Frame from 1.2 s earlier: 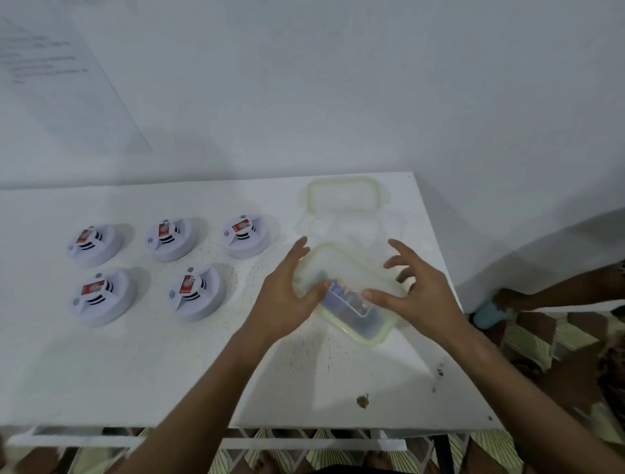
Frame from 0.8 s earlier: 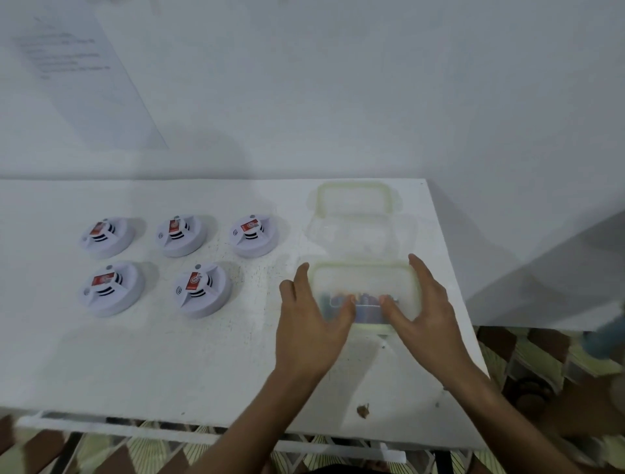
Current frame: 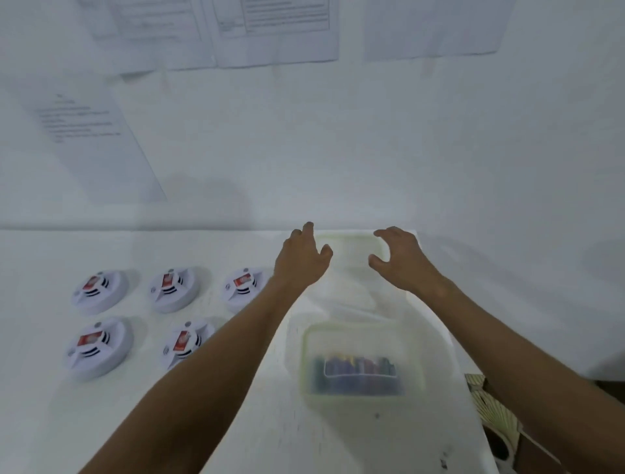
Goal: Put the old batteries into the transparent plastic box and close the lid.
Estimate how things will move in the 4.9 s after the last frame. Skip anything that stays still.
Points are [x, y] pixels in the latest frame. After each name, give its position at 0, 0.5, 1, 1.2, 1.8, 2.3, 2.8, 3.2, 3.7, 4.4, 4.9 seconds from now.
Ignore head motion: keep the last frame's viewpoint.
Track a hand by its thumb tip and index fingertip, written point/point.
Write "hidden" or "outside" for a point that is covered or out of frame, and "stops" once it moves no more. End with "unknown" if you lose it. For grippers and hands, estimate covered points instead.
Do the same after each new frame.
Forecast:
clear plastic lid with green rim: [350, 250] [347, 248] [366, 234] [367, 268] [348, 273] [350, 276] stops
left hand: [326, 245]/[309, 225] [329, 244]/[313, 235] [343, 222]/[317, 196] [344, 252]/[320, 223] [329, 265]/[297, 239] [329, 266]/[296, 248] [338, 275]/[302, 245] [341, 275]/[303, 242] [348, 313]/[341, 239] [344, 309]/[343, 236] [328, 258]/[311, 239]
right hand: [369, 259]/[377, 236] [362, 249]/[378, 232] [387, 236]/[410, 204] [388, 273]/[411, 241] [367, 279]/[391, 244] [362, 294]/[397, 253] [366, 297]/[401, 257] [368, 310]/[404, 249] [357, 316]/[366, 237] [359, 312]/[367, 236] [390, 246]/[396, 236]

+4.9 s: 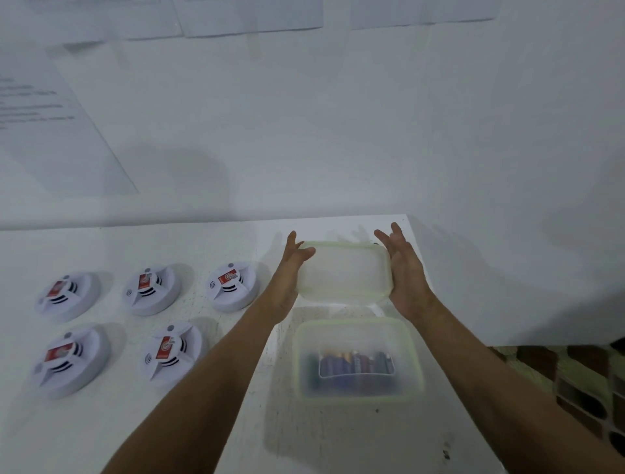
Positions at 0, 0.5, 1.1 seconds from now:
left hand: [320, 250]/[300, 228] [325, 304]/[295, 266] [345, 392]/[307, 321]
right hand: [385, 234]/[388, 222] [389, 309]/[400, 261] [377, 395]/[394, 322]

